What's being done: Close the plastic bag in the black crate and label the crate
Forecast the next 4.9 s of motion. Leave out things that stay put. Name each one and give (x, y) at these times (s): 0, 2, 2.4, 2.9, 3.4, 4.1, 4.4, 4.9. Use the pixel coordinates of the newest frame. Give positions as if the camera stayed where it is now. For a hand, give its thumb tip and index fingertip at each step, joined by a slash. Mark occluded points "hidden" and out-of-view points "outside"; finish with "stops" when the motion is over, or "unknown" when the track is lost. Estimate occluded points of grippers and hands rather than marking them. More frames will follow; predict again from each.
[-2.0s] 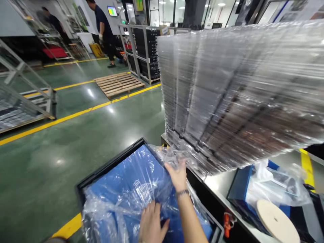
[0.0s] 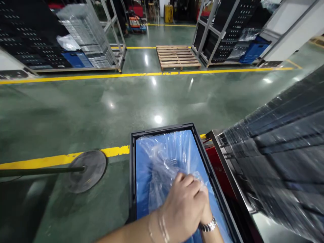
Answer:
clear plastic liner bag: hidden (186, 192) (195, 194) (178, 187) (183, 186) (178, 184) (179, 182) (181, 181)

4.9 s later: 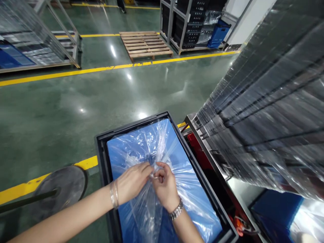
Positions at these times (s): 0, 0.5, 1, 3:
clear plastic liner bag: (153, 175) (160, 179) (204, 206) (199, 204)
cream round disc: (309, 240) (309, 240) (309, 240) outside
left hand: (147, 175)/(152, 178) (152, 169)/(152, 171) (175, 203)/(172, 176) outside/(209, 237)
right hand: (157, 179)/(156, 165) (155, 176)/(155, 175) outside outside

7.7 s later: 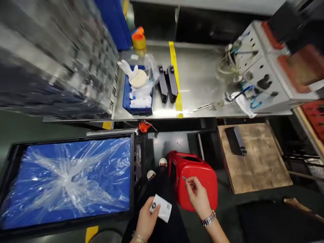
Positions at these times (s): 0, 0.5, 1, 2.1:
white paper label: (161, 208) (153, 173) hidden (142, 157)
right hand: (186, 181)/(185, 183) (159, 172)/(157, 174) (142, 172)/(140, 171) (145, 152)/(142, 155)

